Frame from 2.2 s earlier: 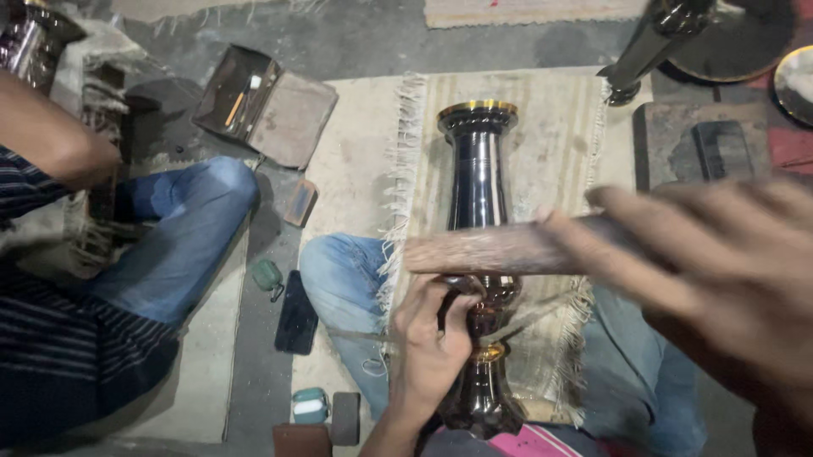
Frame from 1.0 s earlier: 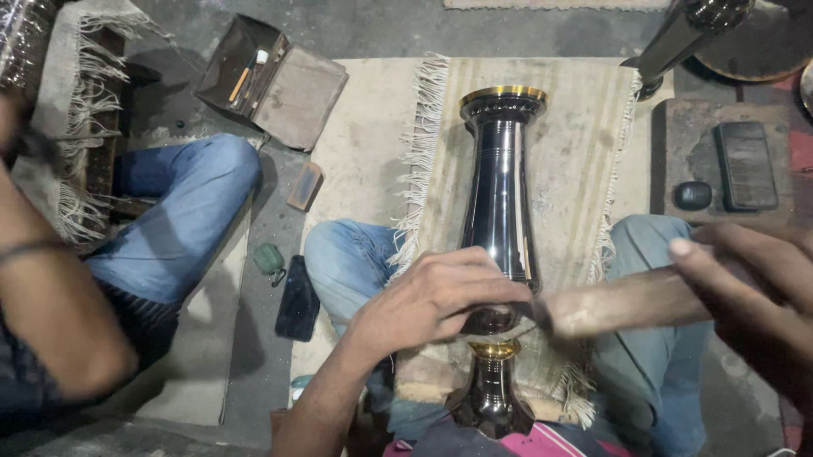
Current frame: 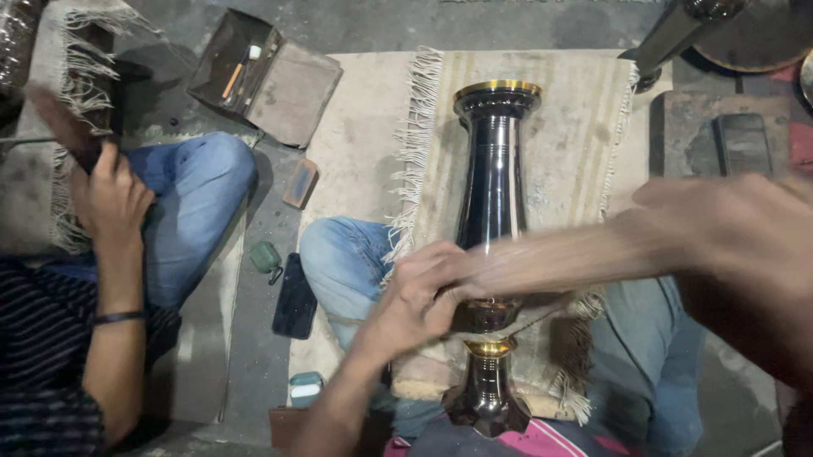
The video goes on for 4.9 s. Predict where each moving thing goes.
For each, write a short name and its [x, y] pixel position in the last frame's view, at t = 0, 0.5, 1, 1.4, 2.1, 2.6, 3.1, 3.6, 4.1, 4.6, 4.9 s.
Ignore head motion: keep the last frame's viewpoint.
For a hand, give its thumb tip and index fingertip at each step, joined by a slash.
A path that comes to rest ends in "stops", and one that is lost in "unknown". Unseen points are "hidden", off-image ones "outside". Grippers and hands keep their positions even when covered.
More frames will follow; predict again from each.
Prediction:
wooden mallet stick: [603, 251] [515, 239] [591, 237] [657, 270] [595, 288] [628, 237] [588, 252] [492, 227] [525, 244] [557, 234] [566, 262]
dark metal chisel: [477, 291] [441, 293] [457, 290] [473, 288] [478, 280] [482, 274] [462, 282] [444, 289] [429, 295] hidden hidden
left hand: [468, 289]/[478, 276] [462, 288]/[463, 276] [461, 283]/[474, 269] [467, 289]/[476, 277] [453, 301]/[482, 277] [471, 286]/[484, 265] [447, 289]/[476, 272] [449, 281]/[456, 279] [449, 286]/[451, 275] [451, 274]/[461, 263] [451, 295]/[463, 266]
right hand: [665, 268]/[613, 190] [616, 247]/[557, 188] [623, 240]/[589, 158] [669, 281]/[650, 222] [685, 294]/[641, 253] [704, 235]/[688, 194] [658, 263]/[630, 214] [610, 242]/[534, 178] [592, 261]/[520, 217] [639, 258]/[604, 176] [639, 294]/[570, 230]

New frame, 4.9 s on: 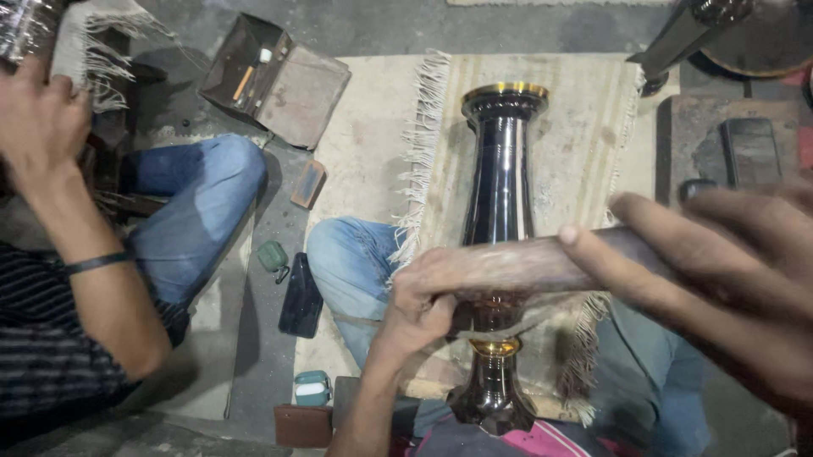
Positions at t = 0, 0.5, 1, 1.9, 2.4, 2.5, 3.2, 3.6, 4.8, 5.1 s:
wooden mallet stick: [572, 263] [608, 249] [589, 248] [506, 242] [525, 250] [533, 240] [548, 253] [560, 237] [586, 185] [586, 172]
dark metal chisel: hidden hidden hidden hidden hidden hidden hidden [447, 273] [461, 257] [473, 247]
left hand: [456, 295]/[469, 266] [461, 285]/[472, 270] [460, 285]/[465, 268] [454, 284]/[457, 277] [450, 285]/[454, 266] [450, 281]/[461, 272] [444, 285]/[450, 264] [445, 272]/[455, 264] [482, 280]/[463, 261] [486, 276]/[469, 251]
right hand: [644, 296]/[576, 230] [689, 260]/[647, 226] [657, 265]/[607, 198] [579, 265]/[493, 203] [613, 279]/[529, 208] [633, 273]/[548, 203] [610, 262]/[561, 202] [643, 259]/[587, 212] [646, 237]/[649, 143] [665, 211]/[635, 144]

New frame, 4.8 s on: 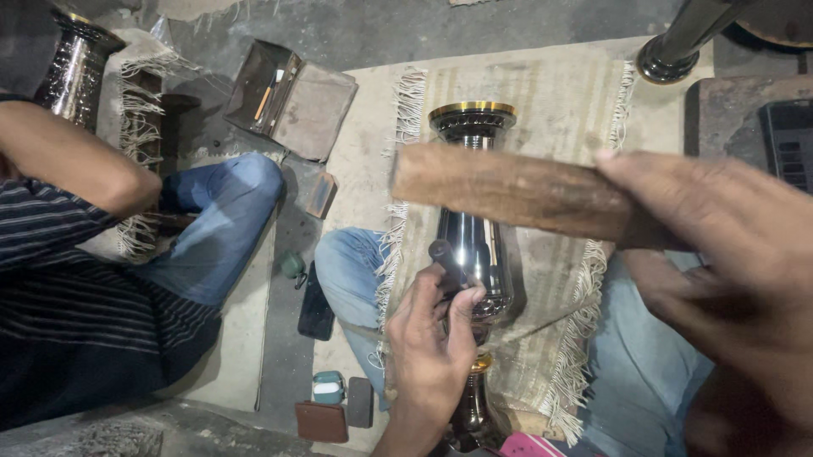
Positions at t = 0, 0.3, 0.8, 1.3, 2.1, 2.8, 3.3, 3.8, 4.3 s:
wooden mallet stick: [559, 199] [560, 185] [639, 222] [780, 237] [593, 215] [547, 238] [532, 156] [688, 185] [661, 234]
dark metal chisel: [452, 268] [463, 258] [493, 250] [526, 261] [464, 280] [455, 279] [459, 259] [505, 255] [527, 268]
left hand: [472, 292]/[454, 272] [477, 287]/[458, 263] [483, 286]/[484, 249] [500, 294]/[518, 255] [466, 302]/[469, 269] [467, 293]/[454, 267] [472, 289]/[458, 263] [486, 289]/[493, 253] [498, 296]/[518, 261]
right hand: [630, 251]/[616, 156] [652, 223]/[605, 155] [698, 277]/[679, 194] [705, 271]/[748, 234] [684, 296]/[597, 206] [649, 268]/[581, 207] [624, 202]/[568, 144] [721, 257]/[744, 168] [680, 265]/[698, 198]

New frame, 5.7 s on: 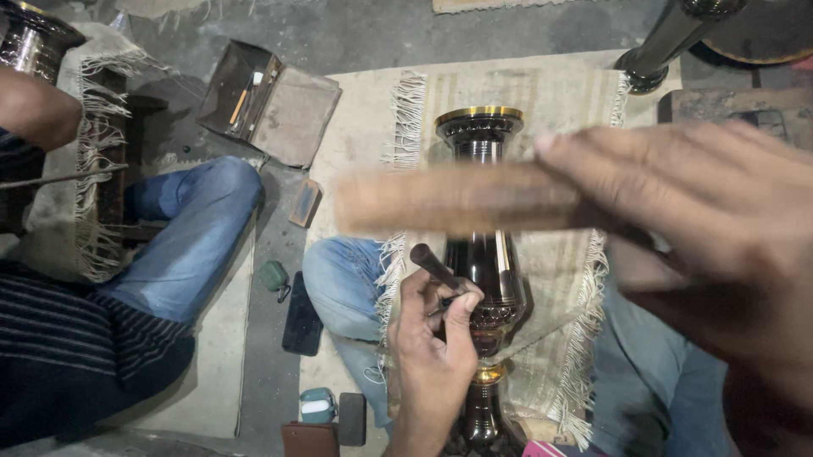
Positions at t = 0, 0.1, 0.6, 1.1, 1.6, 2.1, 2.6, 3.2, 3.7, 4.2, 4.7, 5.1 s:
wooden mallet stick: [508, 197] [488, 183] [575, 222] [698, 225] [638, 211] [508, 232] [502, 239] [490, 202] [622, 172] [767, 158] [577, 228] [495, 242]
dark metal chisel: [440, 272] [441, 272] [473, 273] [518, 279] [507, 277] [462, 282] [448, 287] [442, 267] [462, 262] [503, 276] [472, 271] [449, 293]
left hand: [469, 297]/[445, 272] [469, 296]/[447, 273] [481, 298]/[470, 264] [491, 303]/[509, 270] [483, 302]/[492, 273] [470, 305]/[468, 287] [464, 298]/[456, 288] [465, 294]/[452, 272] [474, 293]/[472, 266] [472, 296]/[492, 266] [469, 297]/[471, 273] [462, 304]/[460, 300]
right hand: [605, 209]/[551, 138] [602, 248]/[531, 164] [663, 249]/[589, 168] [729, 277]/[730, 200] [667, 262]/[678, 159] [630, 267]/[570, 200] [617, 256]/[530, 194] [581, 200]/[510, 145] [699, 261]/[685, 154] [682, 245]/[724, 173] [649, 248]/[600, 167] [576, 240]/[493, 197]

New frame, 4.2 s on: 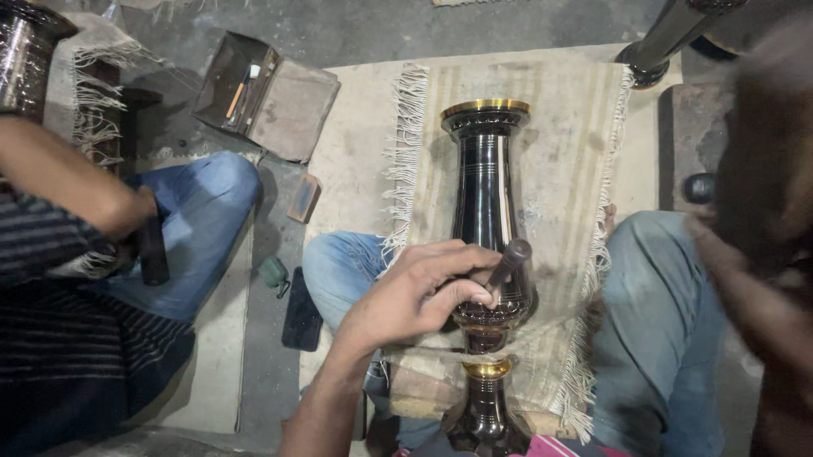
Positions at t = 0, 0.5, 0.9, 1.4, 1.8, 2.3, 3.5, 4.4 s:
wooden mallet stick: [769, 152] [580, 223] [499, 237] [501, 237] [461, 200] [513, 160] [616, 208] [434, 230]
dark metal chisel: [504, 270] [473, 266] [450, 288] [447, 285] [426, 263] [459, 265] [463, 257] [451, 285]
left hand: [474, 291]/[494, 260] [471, 292]/[472, 268] [463, 298]/[462, 295] [462, 295]/[452, 282] [462, 287]/[442, 270] [473, 290]/[469, 270] [473, 292]/[474, 267] [460, 300]/[458, 290]
right hand: [682, 240]/[726, 168] [651, 243]/[604, 161] [580, 234]/[498, 191] [599, 243]/[525, 200] [569, 190]/[477, 139] [616, 197]/[548, 155] [691, 259]/[663, 180] [537, 256]/[466, 184]

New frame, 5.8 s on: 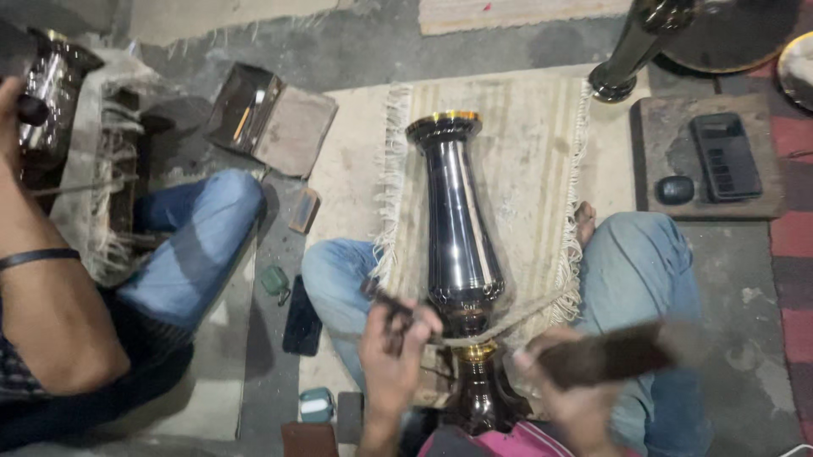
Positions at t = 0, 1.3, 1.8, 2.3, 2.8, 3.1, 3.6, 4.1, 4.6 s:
wooden mallet stick: [610, 355] [698, 313] [658, 305] [697, 308] [603, 272] [602, 271] [731, 278] [649, 308] [741, 287]
dark metal chisel: [396, 307] [528, 282] [524, 277] [528, 286] [502, 282] [476, 291] [509, 287] [523, 306] [514, 287]
left hand: [425, 319]/[416, 300] [465, 315]/[513, 272] [480, 305]/[512, 269] [483, 305]/[514, 277] [469, 303]/[490, 271] [461, 311]/[469, 277] [474, 309]/[500, 271] [468, 304]/[517, 284] [484, 304]/[510, 274]
right hand: [525, 354]/[542, 346] [630, 334]/[644, 318] [629, 330]/[650, 308] [628, 317]/[648, 300] [641, 297]/[644, 267] [654, 303]/[642, 245] [640, 285]/[665, 262] [663, 320]/[662, 291] [661, 293]/[675, 261]

